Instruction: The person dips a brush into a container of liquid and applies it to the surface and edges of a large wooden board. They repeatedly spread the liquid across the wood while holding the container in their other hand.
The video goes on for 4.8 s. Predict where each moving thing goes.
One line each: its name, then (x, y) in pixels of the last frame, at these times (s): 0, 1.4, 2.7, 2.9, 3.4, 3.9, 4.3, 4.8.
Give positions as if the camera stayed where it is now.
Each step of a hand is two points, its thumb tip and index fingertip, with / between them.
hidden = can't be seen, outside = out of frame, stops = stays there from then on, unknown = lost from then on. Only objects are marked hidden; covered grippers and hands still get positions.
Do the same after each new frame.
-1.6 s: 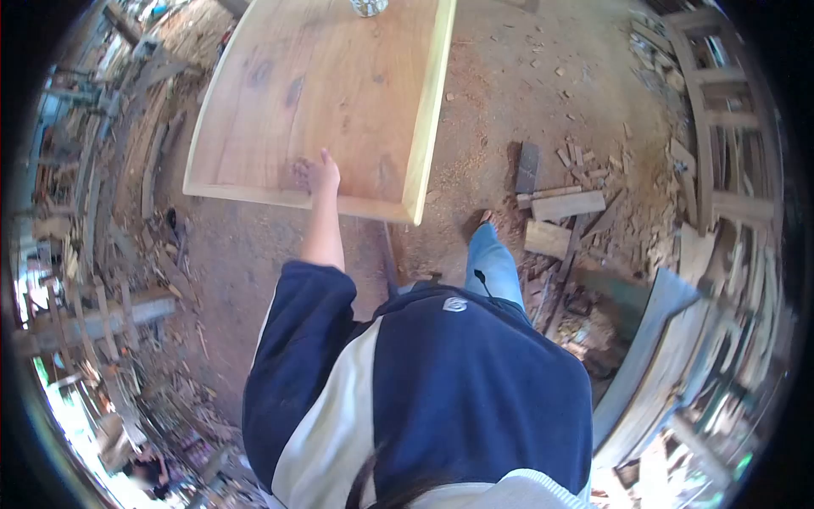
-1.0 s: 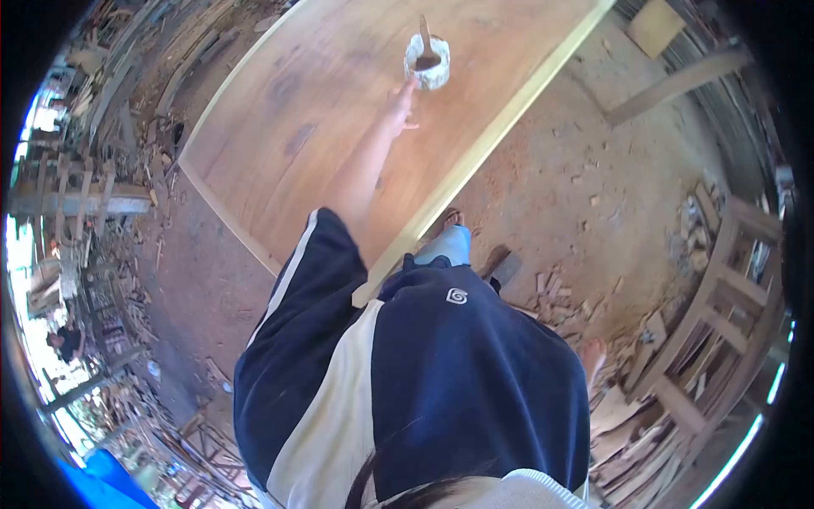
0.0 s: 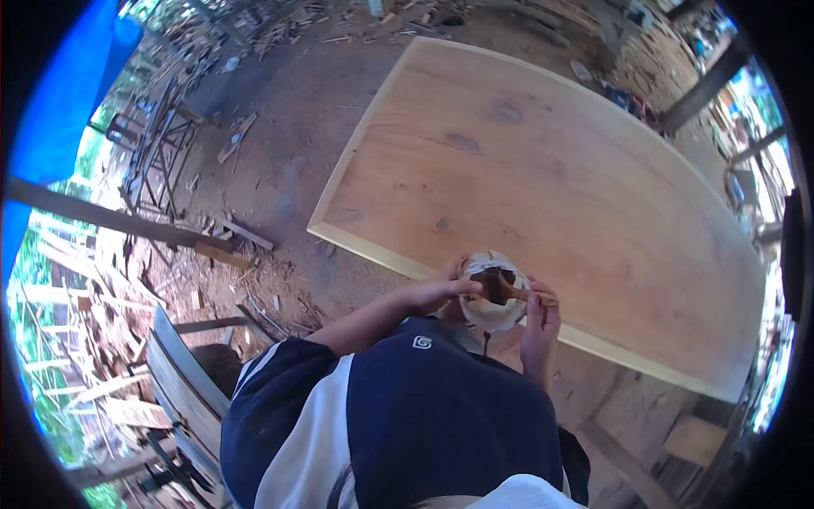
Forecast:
white plastic container: (492, 291) (432, 282) (329, 247) (329, 240) (320, 245) (324, 251) (326, 253) (331, 264)
wooden-handled paintbrush: (515, 293) (431, 281) (547, 306) (465, 295) (437, 281) (440, 259) (519, 193) (477, 168)
left hand: (475, 289)/(473, 256) (405, 270)/(411, 250) (314, 233)/(320, 236) (314, 230)/(320, 231) (304, 236)/(311, 237) (305, 239)/(313, 239) (307, 237)/(315, 240) (311, 243)/(319, 248)
right hand: (533, 298)/(533, 284) (424, 291)/(429, 283) (536, 300)/(540, 298) (474, 292)/(479, 292) (451, 273)/(453, 272) (446, 250)/(449, 248) (494, 190)/(496, 189) (468, 154)/(472, 157)

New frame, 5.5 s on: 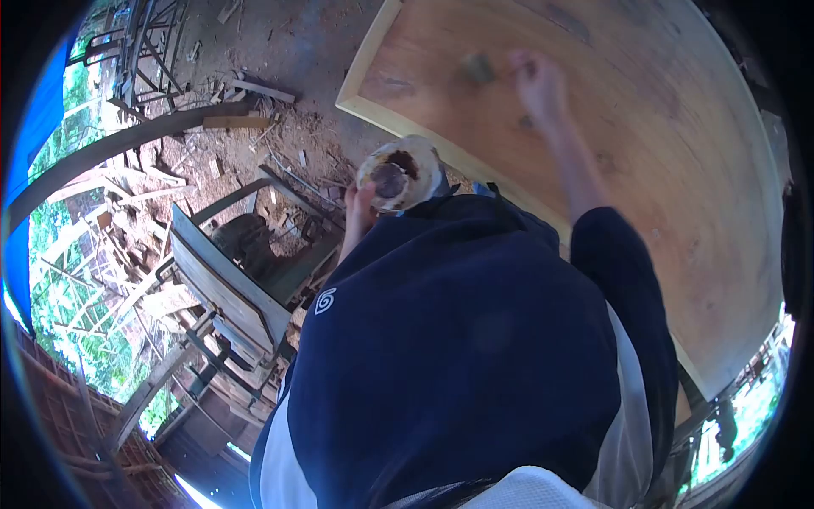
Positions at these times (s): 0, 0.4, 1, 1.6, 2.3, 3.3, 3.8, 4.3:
white plastic container: (398, 176) (324, 159) (267, 152) (255, 153) (273, 145) (290, 119) (302, 113) (290, 124)
wooden-handled paintbrush: (495, 66) (372, 126) (313, 114) (292, 104) outside (404, 20) (396, 16) outside
left hand: (363, 185)/(370, 177) (286, 156)/(316, 151) (236, 150)/(262, 145) (228, 153)/(249, 145) (243, 147)/(267, 140) (261, 115)/(282, 112) (271, 109)/(293, 103) (260, 123)/(279, 117)
right hand: (512, 59)/(513, 59) (375, 117)/(376, 112) (314, 96)/(320, 91) (297, 92)/(297, 88) outside outside/(414, 2) (370, 38)/(378, 33) outside

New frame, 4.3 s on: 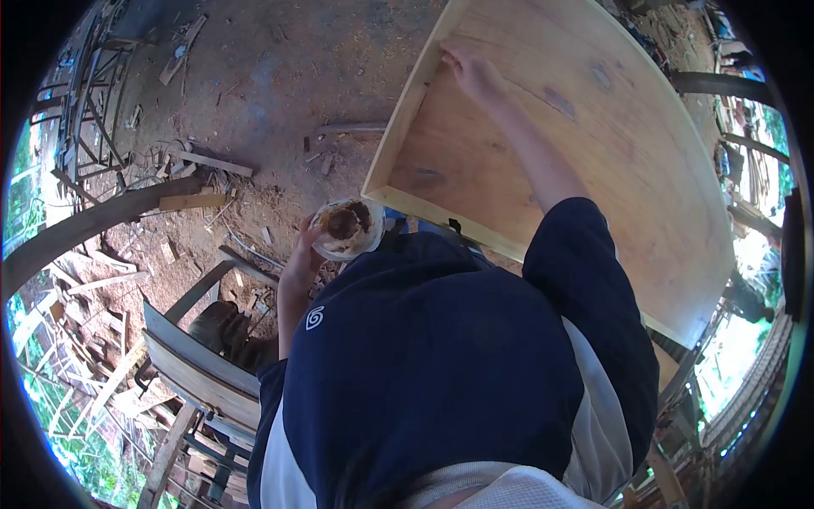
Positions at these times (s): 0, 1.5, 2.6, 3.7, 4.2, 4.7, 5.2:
white plastic container: (346, 228) (312, 259) (364, 223) (318, 221) (328, 207) (340, 201) (364, 204)
wooden-handled paintbrush: (446, 55) (406, 213) (346, 269) (498, 86) (483, 148) (465, 241) (575, 119)
left hand: (316, 230)/(323, 217) (283, 265)/(288, 251) (328, 229)/(327, 200) (295, 229)/(284, 224) (303, 213)/(292, 207) (316, 204)/(304, 195) (341, 203)/(326, 189)
right hand: (447, 65)/(440, 53) (416, 206)/(417, 200) (366, 285)/(362, 272) (506, 89)/(501, 84) (502, 143)/(497, 142) (484, 237)/(479, 234) (582, 125)/(578, 119)

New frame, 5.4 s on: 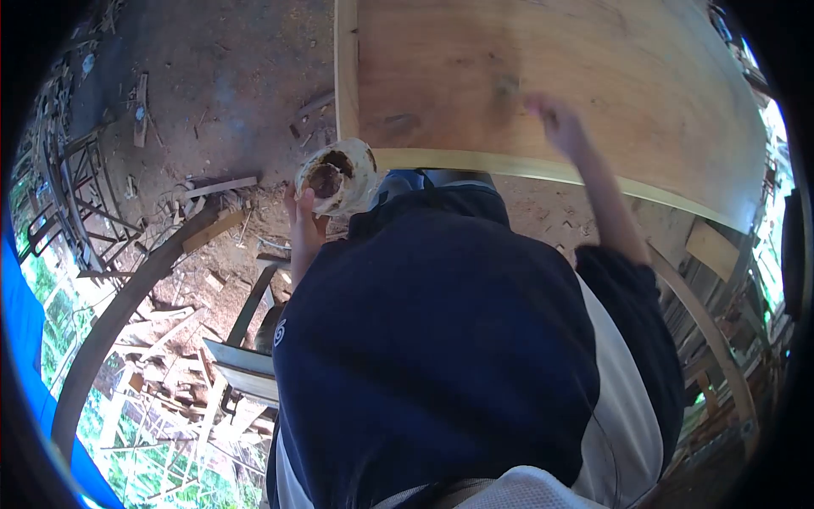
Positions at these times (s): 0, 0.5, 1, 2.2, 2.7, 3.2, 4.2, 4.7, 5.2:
white plastic container: (336, 177) (423, 166) (494, 215) (484, 287) (491, 296) (511, 286) (535, 291) (550, 299) (578, 301)
wooden-handled paintbrush: (521, 94) (537, 195) (515, 243) (544, 122) (549, 36) (560, 207) (598, 52) (596, 220) (621, 43)
left hand: (306, 191)/(296, 179) (404, 163)/(392, 130) (484, 206)/(475, 169) (470, 314)/(470, 290) (479, 322)/(480, 296) (504, 314)/(502, 288) (530, 317)/(525, 295) (546, 324)/(540, 302) (576, 325)/(568, 304)
right hand: (541, 108)/(530, 101) (548, 217)/(548, 208) (519, 262)/(521, 250) (554, 121)/(550, 118) (550, 32)/(546, 25) (566, 192)/(562, 190) (603, 50)/(599, 45) (610, 207)/(605, 203) (620, 40)/(616, 33)

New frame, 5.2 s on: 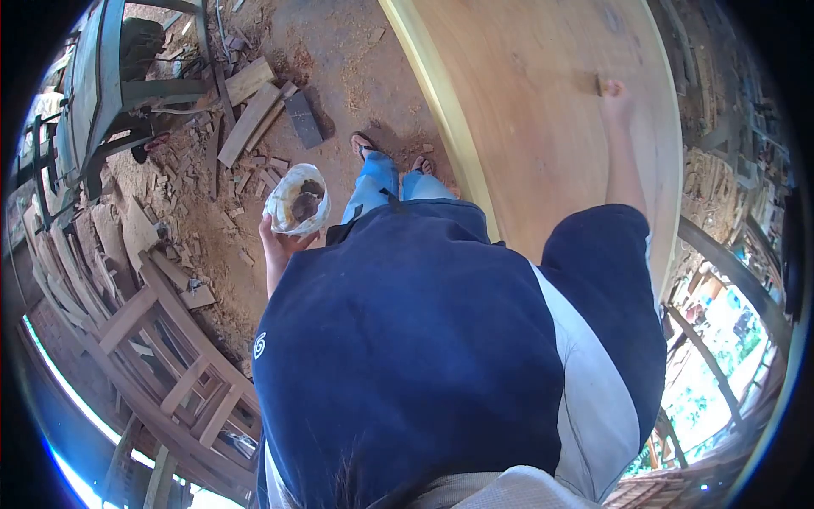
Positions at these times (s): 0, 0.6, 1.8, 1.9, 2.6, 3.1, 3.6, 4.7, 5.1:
white plastic container: (298, 201) (314, 208) (370, 245) (369, 246) (381, 263) (389, 274) (391, 269) (398, 276) (405, 276)
wooden-handled paintbrush: (604, 87) (627, 111) (478, 175) (499, 153) (666, 149) (526, 232) (597, 216) (644, 211) (540, 278)
left hand: (266, 213)/(285, 200) (282, 219)/(296, 206) (344, 251)/(347, 233) (341, 257)/(346, 237) (354, 278)/(353, 254) (363, 291)/(357, 263) (364, 285)/(361, 258) (376, 291)/(361, 263) (384, 291)/(373, 259)
right hand: (607, 80)/(608, 79) (633, 109)/(632, 110) (497, 158)/(490, 152) (505, 148)/(498, 142) (669, 148)/(666, 145) (558, 227)/(553, 220) (586, 231)/(585, 225) (654, 221)/(650, 217) (559, 290)/(555, 280)

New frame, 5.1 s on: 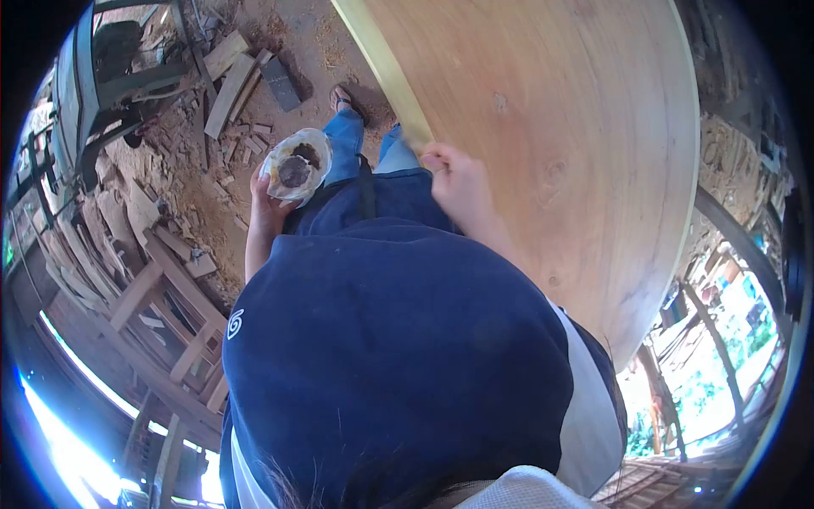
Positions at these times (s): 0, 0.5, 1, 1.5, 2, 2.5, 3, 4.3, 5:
white plastic container: (296, 165) (304, 169) (309, 177) (311, 181) (309, 182) (298, 187) (303, 185) (297, 193) (306, 233)
wooden-handled paintbrush: (421, 145) (593, 132) (619, 149) (439, 167) (425, 191) (573, 154) (548, 139) (556, 174) (547, 213)
left hand: (265, 171)/(275, 158) (269, 172)/(275, 151) (278, 181)/(281, 162) (281, 186)/(283, 168) (284, 188)/(286, 175) (273, 195)/(277, 181) (277, 194)/(282, 180) (273, 200)/(276, 189) (285, 245)/(283, 226)
right hand: (450, 157)/(444, 147) (591, 136)/(591, 128) (627, 156)/(623, 152) (473, 178)/(467, 171) (452, 201)/(452, 195) (576, 154)/(576, 151) (563, 151)/(561, 147) (572, 189)/(566, 186) (557, 222)/(557, 217)

